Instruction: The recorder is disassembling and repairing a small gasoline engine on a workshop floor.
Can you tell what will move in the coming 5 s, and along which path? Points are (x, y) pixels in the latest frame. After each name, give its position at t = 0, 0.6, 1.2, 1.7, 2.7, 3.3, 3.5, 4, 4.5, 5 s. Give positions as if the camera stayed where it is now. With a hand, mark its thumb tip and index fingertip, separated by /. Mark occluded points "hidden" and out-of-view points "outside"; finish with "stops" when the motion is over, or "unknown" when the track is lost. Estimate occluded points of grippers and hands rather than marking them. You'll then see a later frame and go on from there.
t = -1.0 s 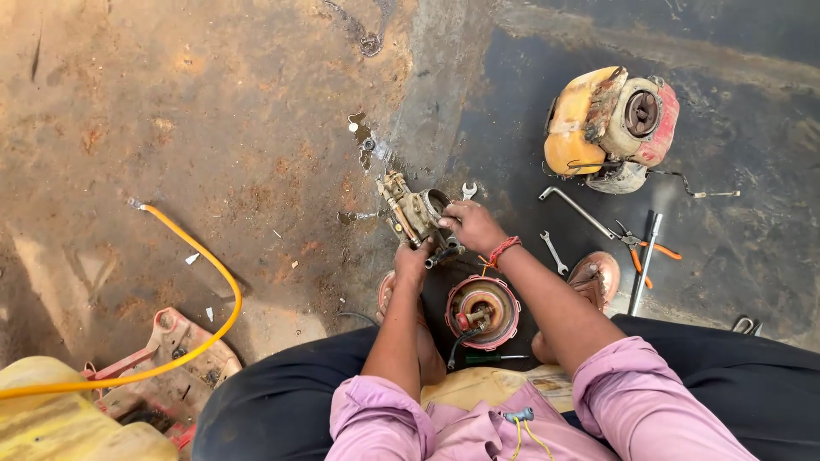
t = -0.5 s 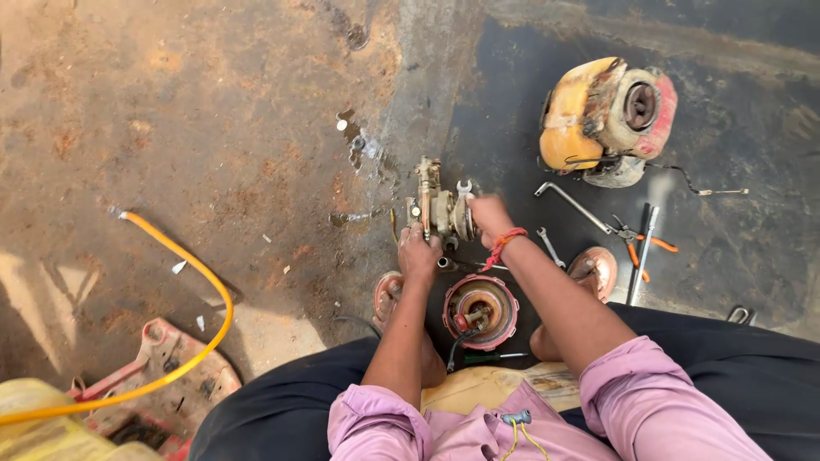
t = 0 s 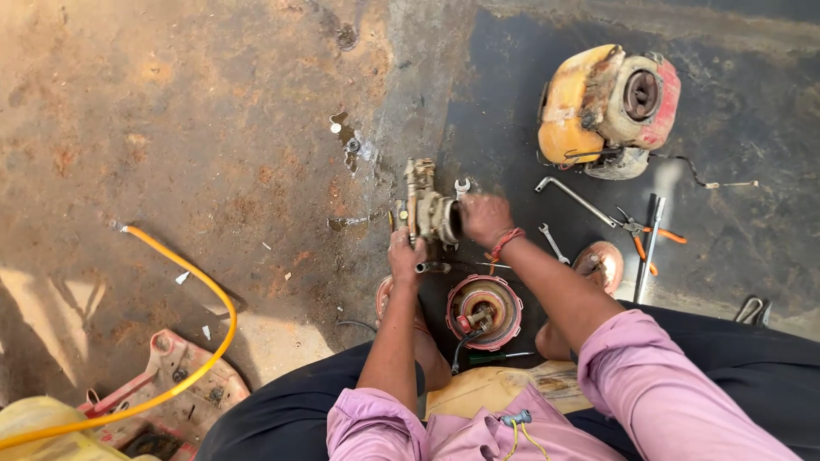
metal pump assembly: (427, 211) (420, 205) (422, 212) (421, 206) (446, 211) (446, 216) (440, 208) stops
T-handle socket wrench with blue grip: (648, 248) (648, 248) (648, 248) (648, 248) (648, 248) (612, 298) (487, 278) (489, 253) (500, 250) (520, 232)
left hand: (418, 238)/(406, 228) (414, 237)/(402, 226) (414, 239)/(400, 227) (414, 234)/(403, 224) (410, 224)/(406, 224) (416, 238)/(410, 237) (424, 233)/(420, 242) (416, 224)/(419, 234) (434, 235)/(428, 240) (435, 236)/(426, 236)
right hand: (460, 211)/(466, 210) (450, 215)/(463, 220) (450, 209)/(460, 220) (473, 218)/(481, 233) (638, 295)/(636, 282) (738, 264)/(766, 260) (554, 242)/(567, 222) (549, 219)/(563, 202) (571, 206)/(584, 183) (595, 186)/(598, 160)

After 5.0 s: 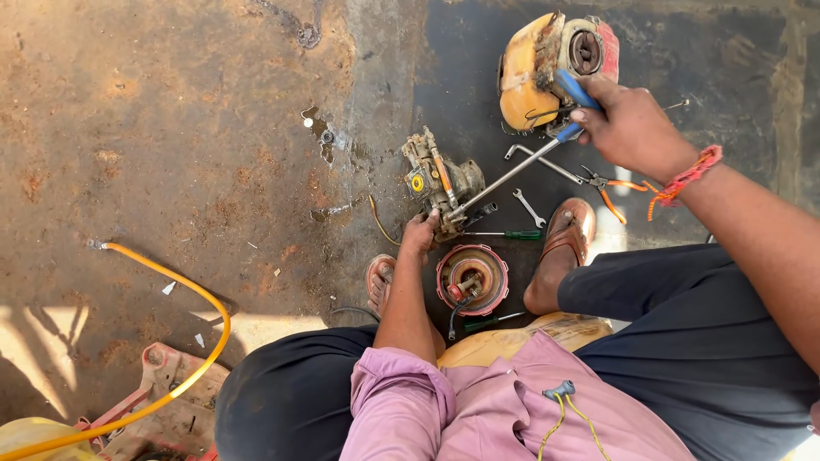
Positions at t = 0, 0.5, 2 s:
left hand: (436, 209)/(427, 213) (435, 207)/(430, 213) (431, 155)/(401, 123)

